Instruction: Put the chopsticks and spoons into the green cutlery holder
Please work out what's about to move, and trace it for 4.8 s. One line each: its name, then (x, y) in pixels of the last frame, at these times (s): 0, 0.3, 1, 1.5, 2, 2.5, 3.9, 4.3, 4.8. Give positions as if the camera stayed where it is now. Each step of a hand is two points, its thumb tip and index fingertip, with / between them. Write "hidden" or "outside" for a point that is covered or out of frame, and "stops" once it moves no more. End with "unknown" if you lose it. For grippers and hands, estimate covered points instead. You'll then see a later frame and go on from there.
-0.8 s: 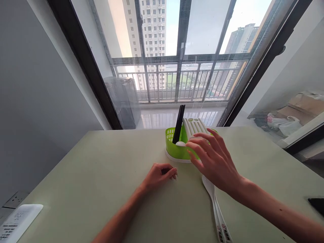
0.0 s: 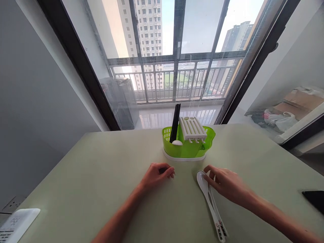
white soup spoon: (214, 204) (213, 203) (184, 204) (186, 206) (186, 207) (178, 134) (168, 139) stops
white soup spoon: (210, 202) (208, 203) (177, 205) (171, 196) (160, 181) (147, 171) (147, 164) (149, 117) (172, 117)
left hand: (174, 168)/(174, 177) (174, 169)/(174, 177) (179, 177)/(173, 180) (175, 171)/(173, 175) (165, 157)/(167, 161) (156, 151)/(159, 154) (148, 145)/(148, 143) (137, 105)/(135, 105) (163, 111)/(162, 109)
right hand: (205, 175)/(206, 177) (206, 175)/(208, 180) (181, 175)/(184, 181) (180, 177)/(182, 181) (179, 179)/(182, 184) (191, 121)/(195, 121) (206, 185)/(197, 180) (230, 198)/(223, 195) (232, 192)/(227, 195)

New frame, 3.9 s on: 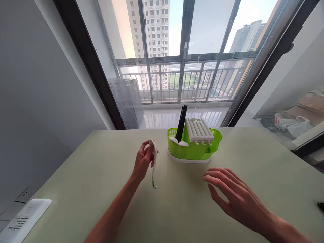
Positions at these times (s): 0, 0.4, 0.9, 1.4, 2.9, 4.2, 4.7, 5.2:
green cutlery holder: (193, 144) (193, 144) (193, 144) (193, 144) (233, 133) stops
bunch of black chopsticks: (181, 124) (181, 124) (181, 124) (181, 124) (216, 114) (223, 114) stops
white soup spoon: (183, 144) (183, 144) (183, 144) (183, 144) (224, 132) (234, 133) stops
white soup spoon: (174, 140) (174, 140) (174, 140) (174, 140) (212, 129) (223, 130) stops
white soup spoon: (154, 163) (155, 117) (176, 117) (172, 128) (207, 125) (214, 126) stops
left hand: (154, 143)/(154, 142) (146, 104)/(144, 104) (170, 111)/(169, 109) (169, 128)/(169, 126) (219, 148)/(204, 133) (174, 156)/(174, 158) stops
right hand: (212, 186)/(203, 181) (237, 202)/(229, 198) (239, 196)/(233, 198) (238, 195)/(233, 197) (236, 191)/(231, 193) (205, 164)/(201, 164) stops

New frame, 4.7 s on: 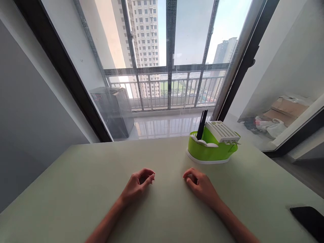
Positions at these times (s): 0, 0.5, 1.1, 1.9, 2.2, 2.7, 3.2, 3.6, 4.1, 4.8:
green cutlery holder: (213, 145) (213, 145) (213, 145) (213, 145) (213, 145) (212, 145) (201, 148) (192, 150) (174, 155) (169, 156)
bunch of black chopsticks: (201, 126) (201, 126) (201, 126) (201, 126) (201, 126) (202, 126) (190, 128) (181, 130) (162, 137) (157, 138)
white soup spoon: (212, 145) (212, 145) (212, 145) (212, 145) (212, 145) (212, 145) (195, 148) (182, 150) (160, 159) (155, 160)
white soup spoon: (202, 142) (202, 142) (202, 142) (202, 142) (202, 142) (202, 142) (186, 144) (172, 145) (150, 155) (145, 157)
white soup spoon: (194, 138) (194, 138) (194, 138) (194, 138) (194, 138) (194, 138) (180, 139) (168, 141) (147, 149) (142, 151)
left hand: (155, 176)/(155, 177) (155, 176)/(155, 178) (154, 175)/(155, 177) (155, 175)/(155, 177) (155, 176)/(156, 177) (155, 175)/(156, 177) (156, 175)/(156, 177) (156, 175)/(156, 177) (150, 169)/(151, 169) (144, 165)/(143, 163)
right hand: (188, 179)/(184, 180) (188, 179)/(185, 180) (190, 178)/(185, 180) (225, 164)/(237, 155) (223, 163)/(235, 152) (221, 163)/(229, 151) unknown

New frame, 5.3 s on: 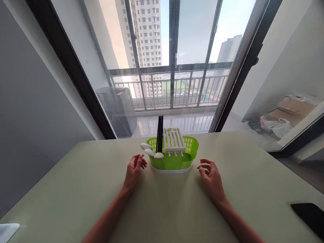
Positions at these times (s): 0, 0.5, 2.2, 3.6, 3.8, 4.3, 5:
bunch of black chopsticks: (160, 135) (160, 135) (105, 157) (74, 223) (73, 227) stops
left hand: (142, 155)/(144, 156) (156, 125)/(153, 122) (96, 142)/(96, 141) (103, 181)/(97, 178) (119, 165)/(116, 156) (163, 167)/(162, 147) (164, 157)/(163, 153)

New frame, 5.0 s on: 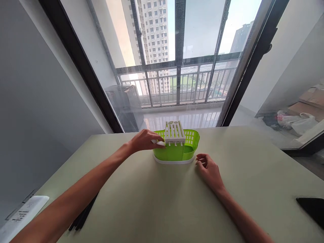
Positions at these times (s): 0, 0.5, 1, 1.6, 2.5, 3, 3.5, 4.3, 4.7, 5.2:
green cutlery holder: (175, 145) (175, 145) (175, 145) (175, 145) (175, 145) (175, 145) (174, 145) (121, 140) stops
white soup spoon: (160, 143) (157, 137) (123, 143) (112, 185) (113, 183) stops
white soup spoon: (154, 141) (153, 142) (121, 149) (110, 189) (119, 183) (119, 177) stops
white soup spoon: hidden hidden (123, 152) (108, 191) (106, 187) (105, 182) stops
left hand: (164, 147)/(163, 144) (160, 139)/(156, 135) (126, 131)/(121, 141) (124, 170)/(118, 173) (128, 167)/(121, 169) (133, 149)/(131, 143) (189, 146)/(185, 129) (118, 133)/(119, 125) (168, 165)/(169, 155) (189, 181)/(192, 184)
right hand: (199, 161)/(197, 158) (199, 161)/(197, 158) (198, 162)/(197, 159) (199, 163)/(197, 159) (198, 163)/(197, 159) (198, 163)/(197, 160) (198, 163)/(197, 159) (198, 162)/(196, 159) (195, 165)/(192, 162) (195, 165)/(192, 163)

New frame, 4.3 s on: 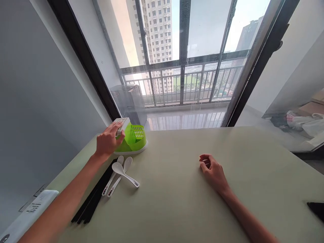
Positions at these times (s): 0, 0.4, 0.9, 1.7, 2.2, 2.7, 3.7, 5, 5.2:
bunch of black chopsticks: (95, 193) (95, 193) (95, 193) (95, 193) (95, 193) (95, 193) (95, 193) (95, 193) (100, 184)
left hand: (124, 131)/(124, 124) (172, 164)/(174, 154) (193, 180)/(196, 183) (191, 181)/(196, 183) (190, 180)/(196, 183) (191, 180)/(196, 183) (191, 181)/(197, 184) (103, 185)/(95, 180) (103, 185)/(97, 180)
right hand: (202, 162)/(200, 159) (199, 164)/(196, 162) stops

